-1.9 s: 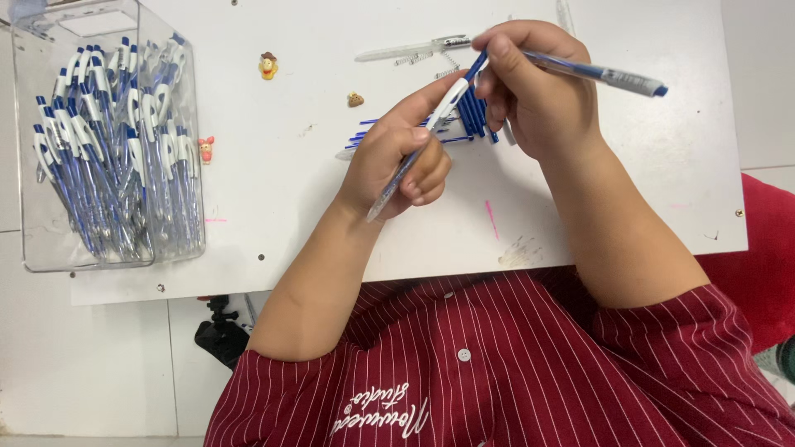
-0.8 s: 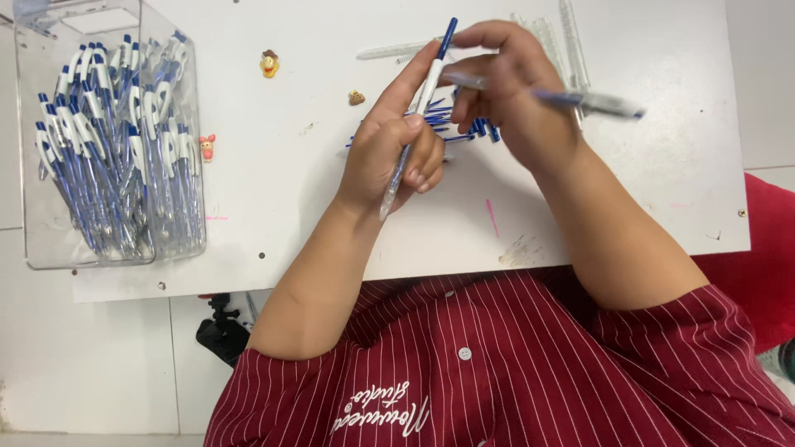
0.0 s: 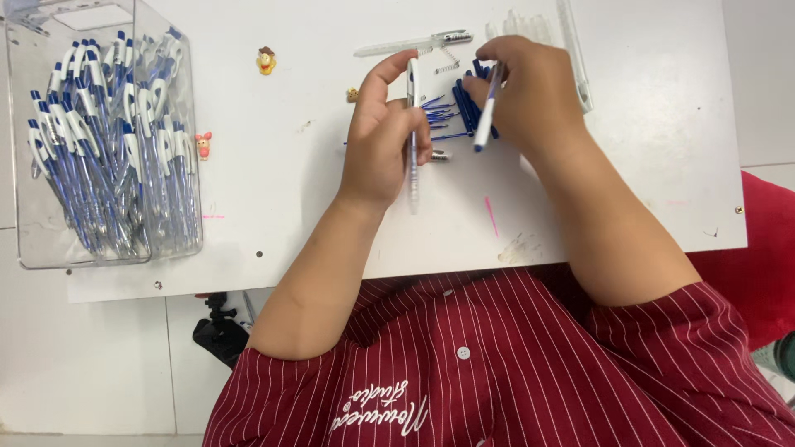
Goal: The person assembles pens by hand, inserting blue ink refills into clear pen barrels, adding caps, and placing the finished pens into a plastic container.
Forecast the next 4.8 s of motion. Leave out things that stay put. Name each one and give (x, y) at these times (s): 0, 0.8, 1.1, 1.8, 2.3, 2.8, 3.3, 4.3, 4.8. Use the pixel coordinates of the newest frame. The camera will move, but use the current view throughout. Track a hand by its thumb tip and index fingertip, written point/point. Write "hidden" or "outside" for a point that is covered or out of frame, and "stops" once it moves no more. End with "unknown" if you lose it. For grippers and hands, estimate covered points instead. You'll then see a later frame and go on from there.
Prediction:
blue and white click pen: (489, 106) (489, 167) (629, 91) (687, 19) (551, 61) (570, 77) (478, 111) (511, 104) (522, 121)
clear pen barrel with white clip: (412, 134) (425, 104) (508, 65) (610, 75) hidden hidden hidden hidden hidden
clear pen barrel with white clip: hidden hidden hidden hidden hidden hidden hidden (70, 150) (281, 65)
blue ink refill: hidden hidden (460, 106) (451, 77) (443, 76) (426, 85) (412, 118) hidden hidden
left hand: (415, 119)/(418, 56) (396, 79)/(392, 74) (443, 101)/(454, 111) (424, 96)/(432, 107) (418, 91)/(426, 97) (399, 97)/(408, 100) (392, 115)/(388, 100) (73, 179)/(85, 177) (280, 97)/(286, 72)
right hand: (468, 84)/(481, 60) (431, 134)/(423, 107) (562, 14)/(523, 29) outside/(590, 26) (509, 22)/(527, 48) (494, 41)/(495, 51) (453, 77)/(451, 65) (495, 53)/(492, 60) (466, 70)/(445, 49)

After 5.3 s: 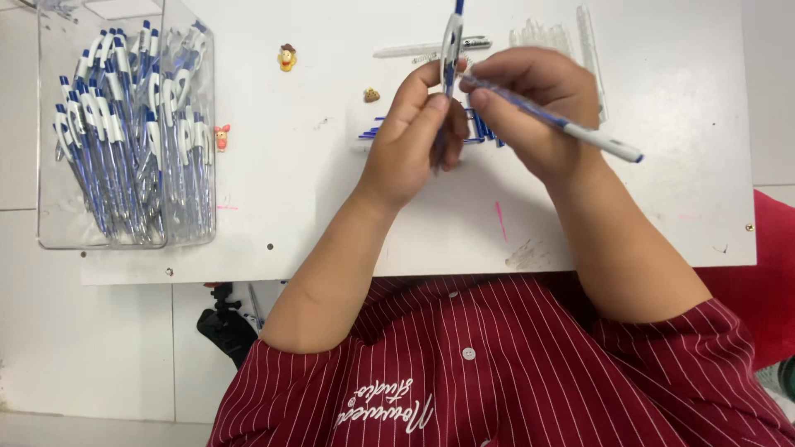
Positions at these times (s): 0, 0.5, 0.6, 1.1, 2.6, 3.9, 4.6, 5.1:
blue and white click pen: (553, 119) (544, 121) (542, 120) (594, 75) (603, 77) (582, 106) (738, 66) (587, 50)
clear pen barrel with white clip: (446, 93) (452, 99) (450, 100) (441, 150) (448, 148) (526, 64) (605, 20) (583, 28)
blue ink refill: hidden hidden hidden hidden hidden (479, 86) (477, 78) (451, 74)
blue pen plunger cap: (460, 6) (459, 16) (455, 16) (490, 75) (502, 65) hidden hidden hidden
left hand: (442, 95)/(462, 64) (455, 110)/(457, 84) (452, 112)/(452, 87) (445, 155)/(482, 80) (445, 156)/(486, 74) (440, 92)/(451, 98) (447, 100)/(458, 108) (425, 91)/(437, 100)
right hand: (473, 96)/(476, 78) (471, 91)/(461, 87) (472, 93)/(464, 86) (503, 50)/(493, 64) (528, 26)/(522, 39) (535, 59)/(509, 58) outside/(668, 2) (558, 40)/(583, 55)

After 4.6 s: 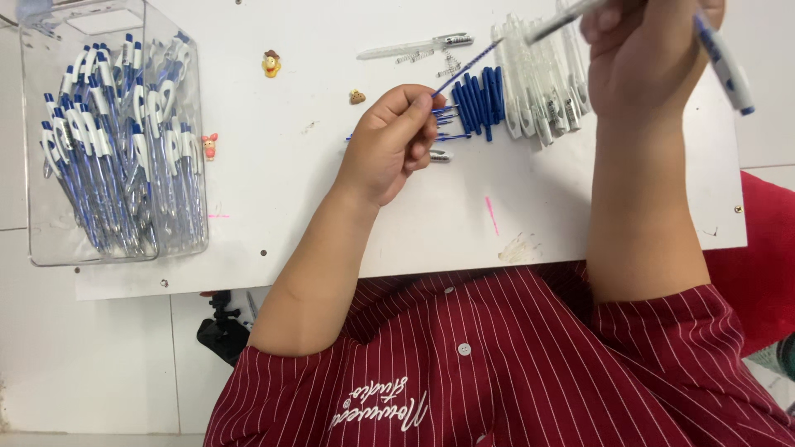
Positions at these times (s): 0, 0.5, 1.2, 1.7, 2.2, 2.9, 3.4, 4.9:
blue and white click pen: (714, 50) (569, 41) (548, 89) (460, 106) (497, 94) (500, 92) (507, 90) (534, 98)
clear pen barrel with white clip: (581, 10) (563, 20) hidden hidden hidden hidden hidden hidden
clear pen barrel with white clip: hidden hidden hidden hidden hidden (98, 153) (33, 117) (435, 84)
blue ink refill: (457, 75) (431, 71) (423, 93) (407, 119) hidden hidden hidden hidden
blue pen plunger cap: hidden hidden hidden hidden hidden hidden outside (448, 4)
left hand: (429, 98)/(441, 105) (406, 90)/(419, 98) (405, 99)/(415, 99) (384, 132)/(390, 113) (84, 129)/(75, 119) (119, 168)/(114, 165) (48, 160)/(54, 160) (432, 87)/(450, 46)
right hand: outside (539, 32)/(564, 46) (482, 66)/(487, 71) (434, 72)/(439, 65) (476, 43)/(479, 49) (486, 48)/(485, 43) (484, 41)/(484, 42) (453, 82)/(451, 75)

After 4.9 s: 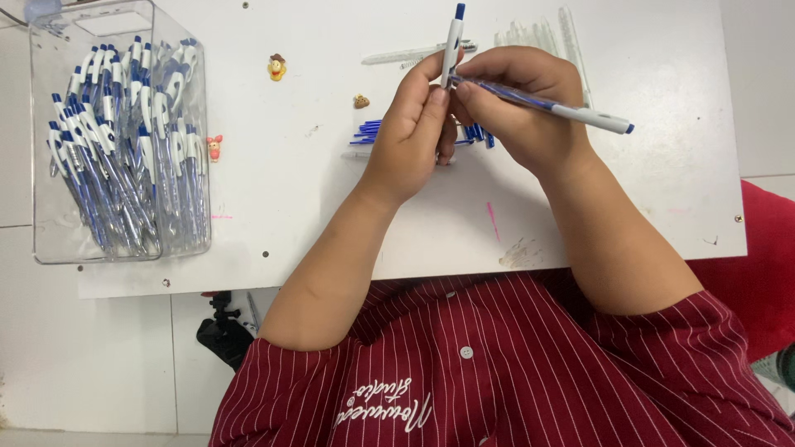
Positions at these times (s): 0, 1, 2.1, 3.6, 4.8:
blue and white click pen: (543, 104) (611, 61) (570, 88) (563, 83) (442, 162)
clear pen barrel with white clip: (445, 89) (434, 140) (433, 129) (443, 131) (344, 79)
blue pen plunger cap: (460, 11) (499, 46) (479, 21) hidden hidden
left hand: (442, 92)/(460, 52) (446, 129)/(481, 59) (444, 122)/(460, 41) (446, 119)/(469, 53) (326, 66)/(286, 22)
right hand: (463, 87)/(461, 80) (550, 7)/(510, 20) (517, 48)/(471, 38) (481, 49)/(477, 66) (396, 135)/(395, 113)

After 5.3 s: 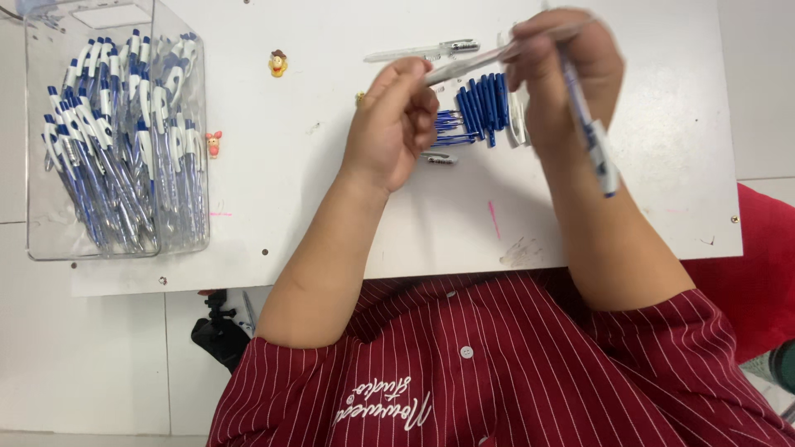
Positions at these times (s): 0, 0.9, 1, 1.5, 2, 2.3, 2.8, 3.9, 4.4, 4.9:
blue and white click pen: (580, 106) (571, 52) (550, 64) (569, 57) (560, 62) (567, 65) (569, 101) (550, 94) (590, 80) (617, 63)
clear pen barrel with white clip: (503, 53) (562, 58) hidden hidden hidden hidden hidden hidden hidden hidden
clear pen barrel with white clip: hidden hidden hidden hidden (89, 138) (7, 142) (478, 75) (450, 83) (436, 118) (440, 133)
blue pen plunger cap: hidden hidden hidden hidden hidden outside outside (465, 5) (465, 28) (501, 41)
left hand: (416, 65)/(427, 72) (454, 90)/(450, 79) (452, 89)/(447, 79) (125, 104)/(111, 90) (109, 143)/(113, 148) (5, 169)/(23, 171) (455, 107)/(464, 103) (454, 90)/(461, 45) (443, 118)/(464, 44) (446, 129)/(484, 52)
right hand: (529, 39)/(515, 38) (537, 24)/(556, 35) (525, 40)/(547, 44) (550, 20)/(557, 38) (543, 24)/(553, 34) (552, 22)/(555, 32) (489, 52)/(482, 63) (466, 78)/(471, 71) (515, 29)/(485, 35) outside/(506, 17)

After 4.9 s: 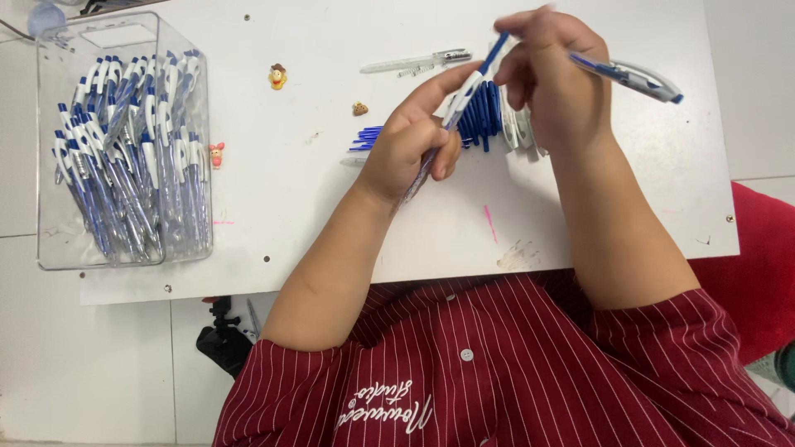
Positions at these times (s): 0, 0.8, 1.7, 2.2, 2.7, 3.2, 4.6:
blue and white click pen: (609, 70) (536, 118) (504, 102) (491, 155) (660, 82) (704, 46) (465, 131)
clear pen barrel with white clip: (437, 142) (437, 126) (433, 126) (435, 98) (551, 46) (598, 64) hidden
blue ink refill: hidden hidden hidden hidden (491, 93) (472, 80) (407, 130)
blue pen plunger cap: (494, 51) (463, 33) (480, 94) hidden hidden hidden hidden
left hand: (443, 137)/(478, 62) (436, 132)/(452, 47) (431, 127)/(454, 54) (415, 74)/(393, 57) (466, 105)/(474, 111) (450, 94)/(460, 101) (380, 136)/(382, 127)
right hand: (543, 9)/(499, 28) (463, 83)/(472, 81) (475, 83)/(495, 73) (431, 126)/(435, 93) outside/(581, 29) (589, 80)/(614, 28) (437, 90)/(442, 77)

